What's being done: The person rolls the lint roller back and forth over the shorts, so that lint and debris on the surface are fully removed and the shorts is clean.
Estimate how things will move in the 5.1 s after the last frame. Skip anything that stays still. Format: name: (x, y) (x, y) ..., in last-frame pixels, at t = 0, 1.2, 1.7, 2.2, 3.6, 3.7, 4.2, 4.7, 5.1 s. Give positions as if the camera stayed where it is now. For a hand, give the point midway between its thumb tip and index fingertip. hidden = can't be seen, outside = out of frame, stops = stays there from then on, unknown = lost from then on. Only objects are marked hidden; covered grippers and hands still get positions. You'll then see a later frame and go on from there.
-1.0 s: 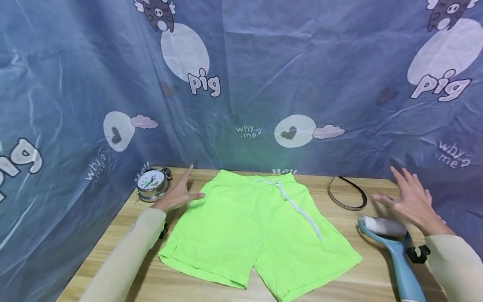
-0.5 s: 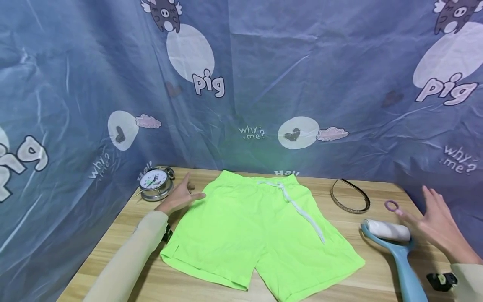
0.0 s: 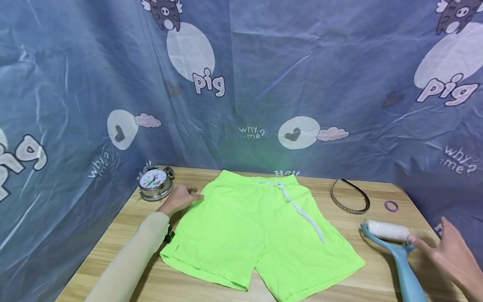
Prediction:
blue lint roller with white roll: (397, 248) hidden hidden (407, 228) (294, 129) (280, 130) (227, 154) (222, 174) (224, 181)

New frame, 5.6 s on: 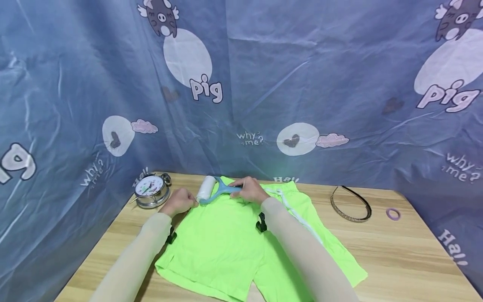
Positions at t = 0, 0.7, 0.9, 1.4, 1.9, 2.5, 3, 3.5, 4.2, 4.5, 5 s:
blue lint roller with white roll: (222, 189) (226, 187) (228, 186) (232, 186) (237, 187) (244, 188) (247, 187) (253, 188) (267, 189) (272, 189) (276, 189)
right hand: (232, 192) (239, 191) (241, 190) (245, 190) (251, 190) (257, 191) (262, 191) (269, 193) (282, 192) (287, 192) (292, 193)

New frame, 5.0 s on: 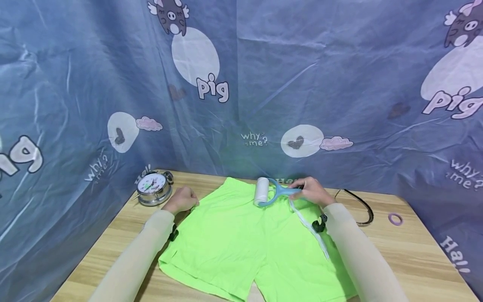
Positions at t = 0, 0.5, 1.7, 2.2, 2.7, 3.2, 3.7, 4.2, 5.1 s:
blue lint roller with white roll: (278, 190) (283, 191) (302, 193) (306, 193) (313, 194) (326, 196) (337, 197) (345, 199) (334, 192)
right hand: (294, 195) (300, 195) (318, 198) (324, 198) (331, 199) (344, 202) (356, 203) (363, 205) (352, 197)

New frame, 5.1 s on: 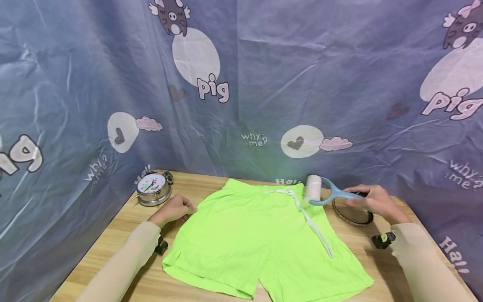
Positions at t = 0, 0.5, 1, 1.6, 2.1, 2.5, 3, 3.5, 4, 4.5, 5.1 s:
blue lint roller with white roll: (334, 192) (281, 185) (224, 207) (211, 216) (211, 217) (213, 218) (218, 219) (226, 218) (248, 219) (255, 220) (269, 222)
left hand: (197, 214) (192, 224) (189, 231) (184, 231) stops
right hand: (351, 197) (297, 192) (239, 212) (224, 222) (225, 226) (227, 226) (233, 227) (241, 225) (264, 226) (272, 228) (286, 231)

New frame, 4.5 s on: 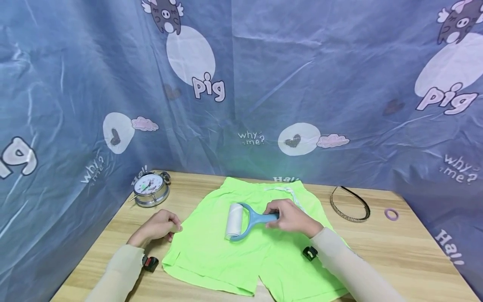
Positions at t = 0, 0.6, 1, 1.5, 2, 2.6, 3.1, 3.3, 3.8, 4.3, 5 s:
blue lint roller with white roll: (254, 218) (267, 220) (273, 220) (281, 221) (289, 221) (295, 220) (303, 222) (309, 221) (316, 221) (330, 222) (350, 225)
right hand: (270, 226) (284, 228) (291, 229) (299, 229) (306, 229) (313, 228) (322, 230) (328, 229) (335, 229) (349, 231) (371, 233)

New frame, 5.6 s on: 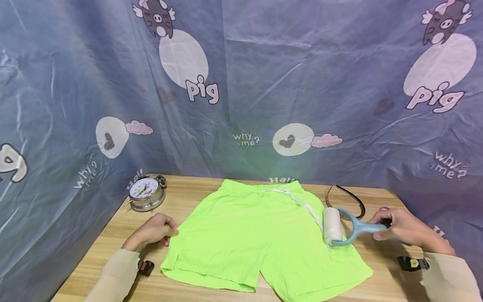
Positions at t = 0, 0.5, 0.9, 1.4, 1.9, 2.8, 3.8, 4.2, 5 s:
blue lint roller with white roll: (358, 227) (358, 227) (325, 216) (239, 214) (196, 237) (196, 245) (218, 247) (225, 247) (243, 250)
left hand: (179, 237) (180, 236) (180, 236) (180, 238) (168, 250) stops
right hand: (379, 234) (380, 234) (346, 222) (259, 221) (216, 243) (212, 252) (235, 255) (243, 256) (262, 261)

